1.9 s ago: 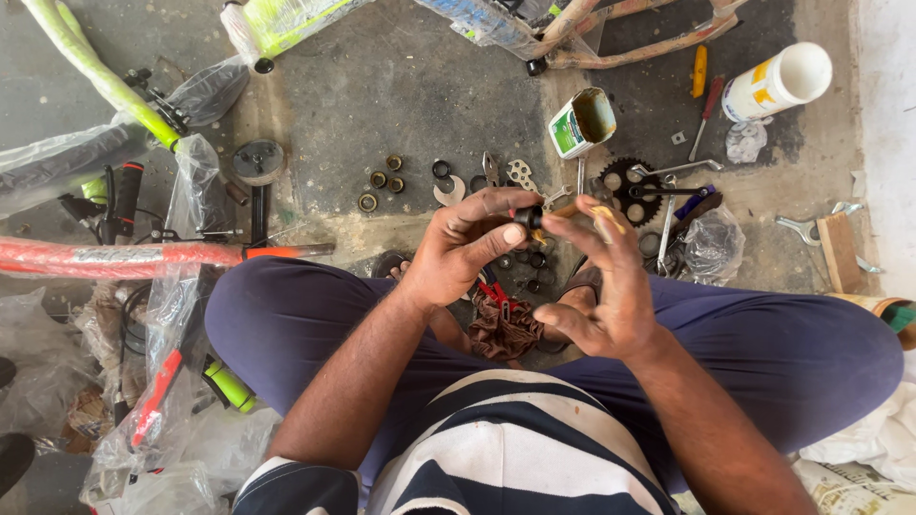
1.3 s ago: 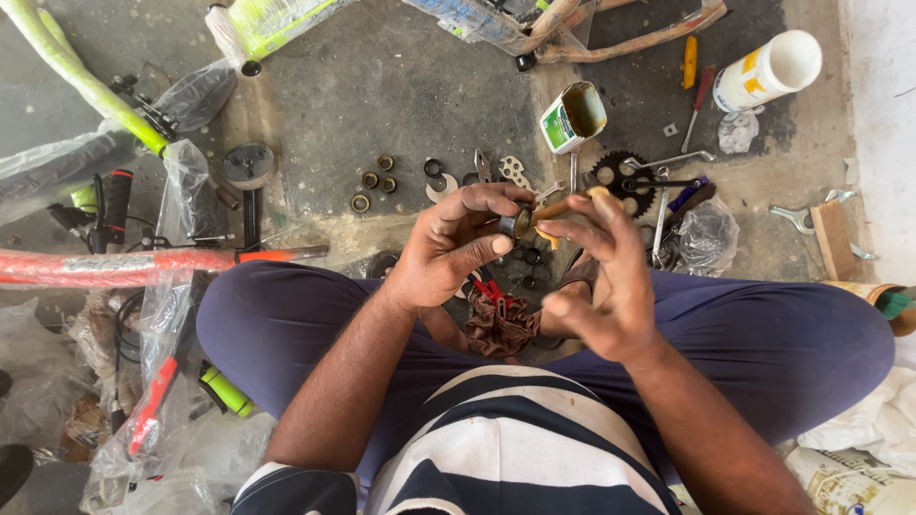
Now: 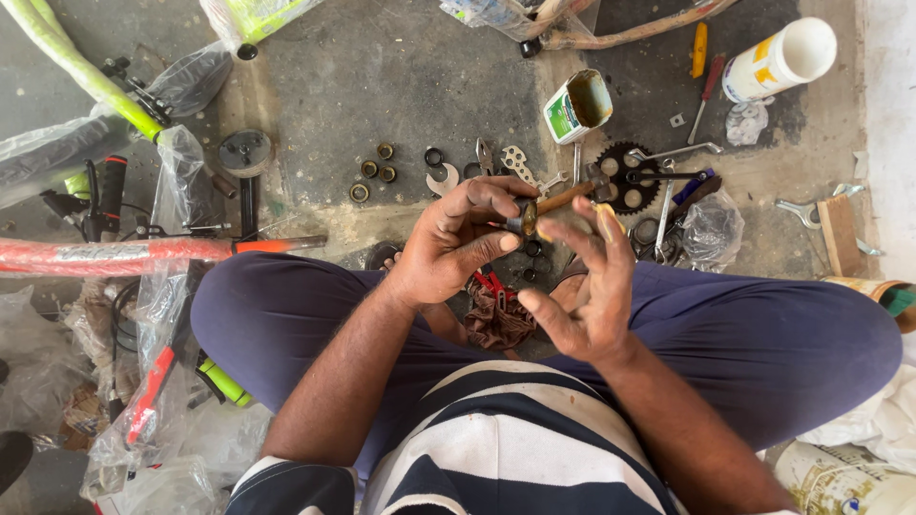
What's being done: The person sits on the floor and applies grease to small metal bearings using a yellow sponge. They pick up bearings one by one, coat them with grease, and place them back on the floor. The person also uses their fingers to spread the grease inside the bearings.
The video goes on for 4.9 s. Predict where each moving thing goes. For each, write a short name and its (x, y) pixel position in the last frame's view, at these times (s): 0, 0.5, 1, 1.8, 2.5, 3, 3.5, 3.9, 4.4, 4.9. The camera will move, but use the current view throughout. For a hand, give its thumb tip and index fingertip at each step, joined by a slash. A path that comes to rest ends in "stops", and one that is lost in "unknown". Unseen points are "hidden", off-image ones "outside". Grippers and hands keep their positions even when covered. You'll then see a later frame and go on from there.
left hand: (511, 241)/(511, 213) (509, 238)/(511, 203) (509, 245)/(513, 216) (507, 233)/(506, 210) (509, 233)/(506, 196) (514, 236)/(516, 195) (504, 228)/(510, 193) (509, 241)/(517, 216) (507, 233)/(508, 195) (506, 237)/(508, 200)
right hand: (524, 295)/(604, 210) (529, 313)/(599, 204) (516, 290)/(581, 208) (533, 300)/(549, 209) (524, 288)/(531, 228) (546, 244)/(544, 217) (530, 296)/(542, 240) (515, 294)/(565, 214) (503, 294)/(555, 233) (531, 309)/(577, 211)

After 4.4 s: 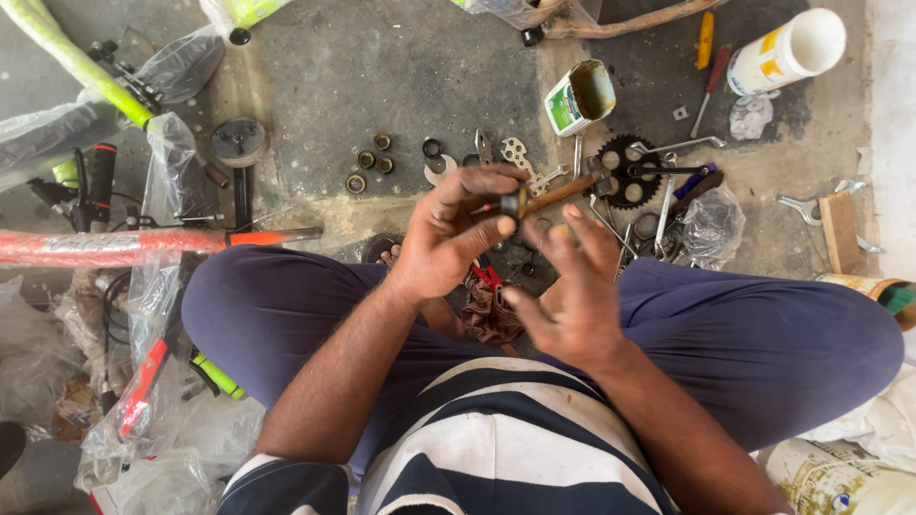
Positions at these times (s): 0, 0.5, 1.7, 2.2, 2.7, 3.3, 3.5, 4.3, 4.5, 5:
small metal bearing cup: (514, 202) (515, 209) (534, 206) (527, 206) (532, 221) (526, 215) (512, 197) (518, 199) (528, 210) (470, 158)
left hand: (508, 226)/(510, 186) (507, 230)/(510, 192) (524, 228)/(526, 188) (522, 223)/(520, 193) (521, 237)/(531, 203) (512, 235)/(519, 197) (496, 215)/(499, 178) (504, 215)/(507, 184) (512, 228)/(513, 196) (439, 171)/(450, 140)
right hand: (503, 288)/(559, 228) (531, 305)/(581, 205) (555, 292)/(563, 191) (505, 274)/(536, 206) (580, 282)/(556, 229) (555, 298)/(548, 217) (550, 296)/(541, 208) (533, 267)/(541, 217) (515, 291)/(545, 217) (602, 185)/(614, 140)

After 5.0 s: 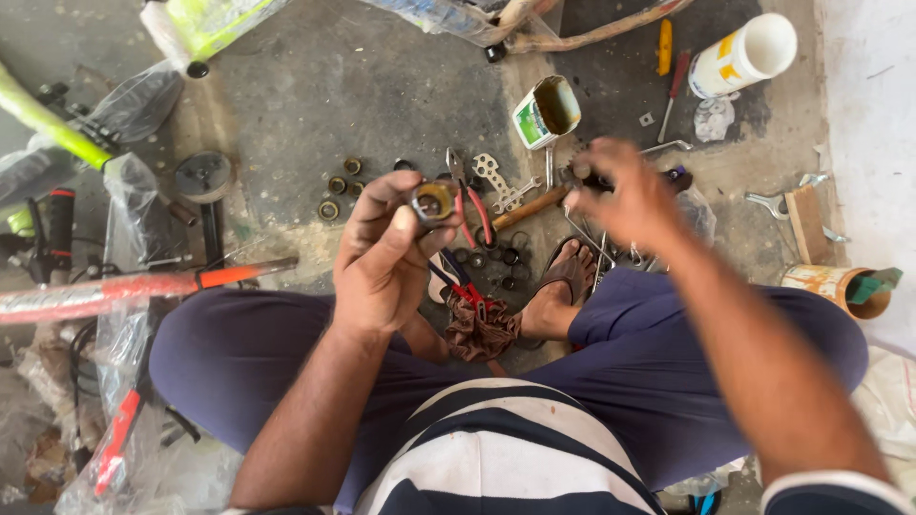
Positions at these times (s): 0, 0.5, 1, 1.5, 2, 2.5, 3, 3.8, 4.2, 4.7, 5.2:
small metal bearing cup: (432, 203) (434, 183) (430, 183) (420, 184) (418, 187) (416, 183) (454, 192) (475, 236) (481, 242) (477, 249) (475, 239)
left hand: (402, 218)/(410, 186) (418, 191)/(425, 176) (419, 190)/(427, 178) (407, 193)/(416, 181) (405, 193)/(414, 182) (404, 190)/(412, 176) (448, 206)/(455, 172) (471, 251)/(480, 211) (471, 254)/(484, 211) (467, 266)/(474, 228) (466, 258)/(465, 221)
right hand: (571, 204)/(579, 158) (584, 158)/(559, 119) (554, 166)/(562, 131) (586, 136)/(575, 126) (584, 136)/(577, 121) (573, 135)/(573, 130) (561, 214)/(554, 169) (513, 259)/(495, 237) (512, 289)/(522, 254) (506, 311)/(544, 237) (551, 330)/(549, 228)

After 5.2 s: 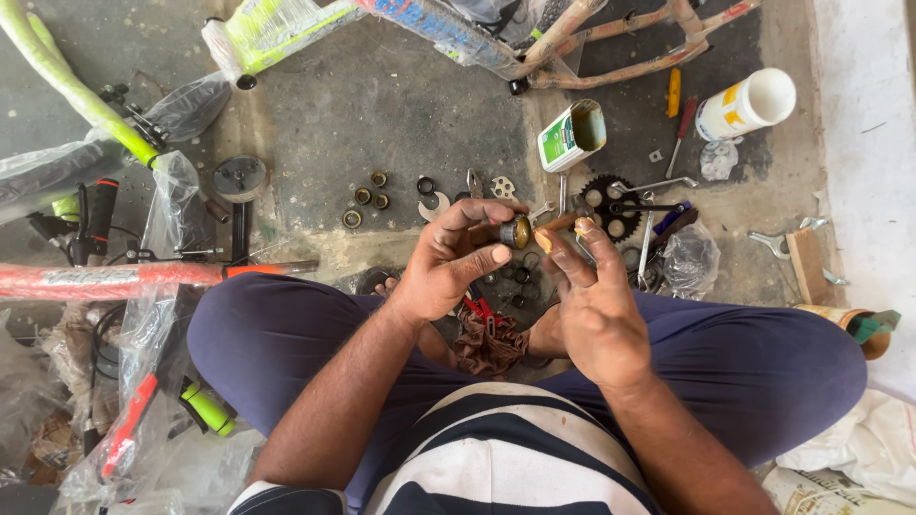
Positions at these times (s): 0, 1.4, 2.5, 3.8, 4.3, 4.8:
small metal bearing cup: (517, 232) (527, 236) (523, 239) (378, 234) stops
black bearing ring: (425, 186) (425, 186) (425, 186) (425, 186) (457, 159) (510, 116)
left hand: (503, 253)/(506, 218) (520, 258)/(521, 220) (514, 259)/(522, 238) (436, 220)/(424, 198) (436, 181)/(435, 173) (493, 131)/(496, 131)
right hand: (585, 320)/(583, 229) (730, 302)/(634, 201) (633, 314)/(578, 225) (665, 213)/(663, 168) (781, 170)/(687, 139) (700, 247)/(668, 155)

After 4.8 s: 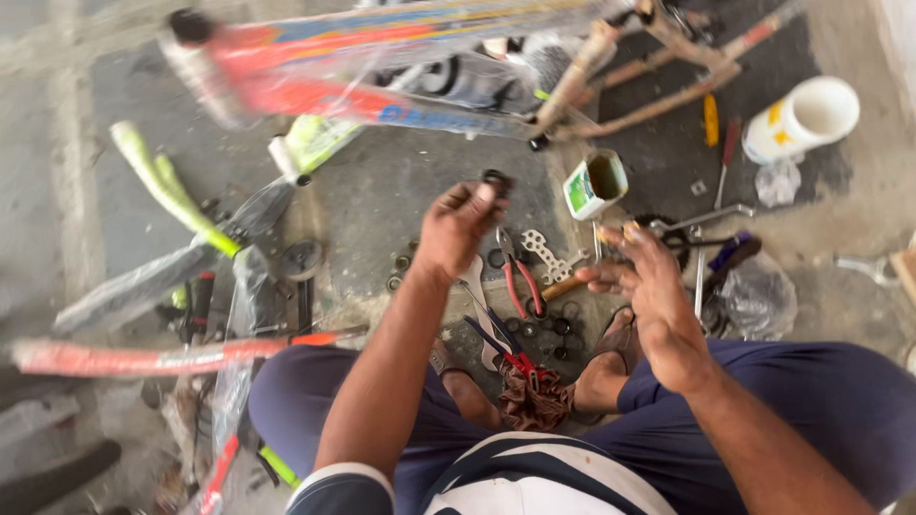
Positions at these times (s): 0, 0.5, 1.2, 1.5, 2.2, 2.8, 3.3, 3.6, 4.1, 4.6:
black bearing ring: (495, 183) (475, 324) (467, 334) (463, 337) (475, 348) (470, 347) (485, 355) (477, 351) (478, 363) (483, 343)
left hand: (486, 195)/(491, 193) (479, 328)/(479, 278) (477, 339)/(475, 295) (474, 342)/(471, 294) (472, 348)/(482, 303) (477, 354)/(478, 306) (481, 356)/(496, 308) (479, 354)/(490, 305) (487, 373)/(492, 319) (482, 344)/(491, 303)
right hand: (657, 325)/(635, 222) (508, 474)/(557, 316) (496, 422)/(571, 336) (492, 433)/(545, 340) (493, 387)/(544, 356) (508, 421)/(569, 344) (495, 402)/(562, 345) (516, 392)/(584, 361) (522, 384)/(574, 283) (484, 400)/(536, 375)

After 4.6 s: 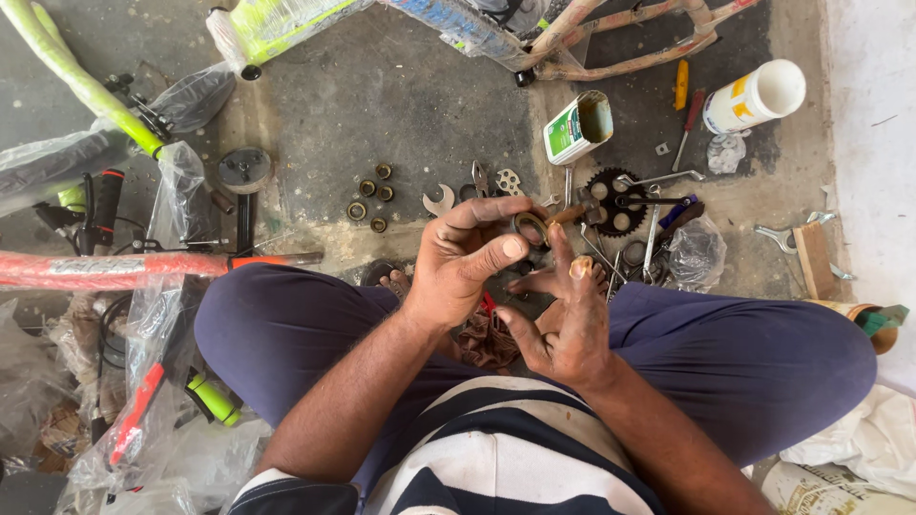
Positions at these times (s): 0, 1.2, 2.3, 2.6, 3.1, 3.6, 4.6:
black bearing ring: (530, 232) (536, 245) (539, 248) (531, 231) (533, 233) (534, 239) (522, 227)
left hand: (515, 245)/(522, 206) (517, 257)/(527, 217) (518, 259)/(537, 221) (512, 249)/(522, 208) (521, 258)/(520, 206) (524, 264)/(531, 211) (515, 240)/(516, 204)
right hand: (506, 306)/(586, 260) (546, 334)/(563, 218) (560, 279)/(630, 181) (513, 306)/(606, 262) (566, 296)/(644, 211) (517, 300)/(598, 255) (547, 263)/(557, 227)

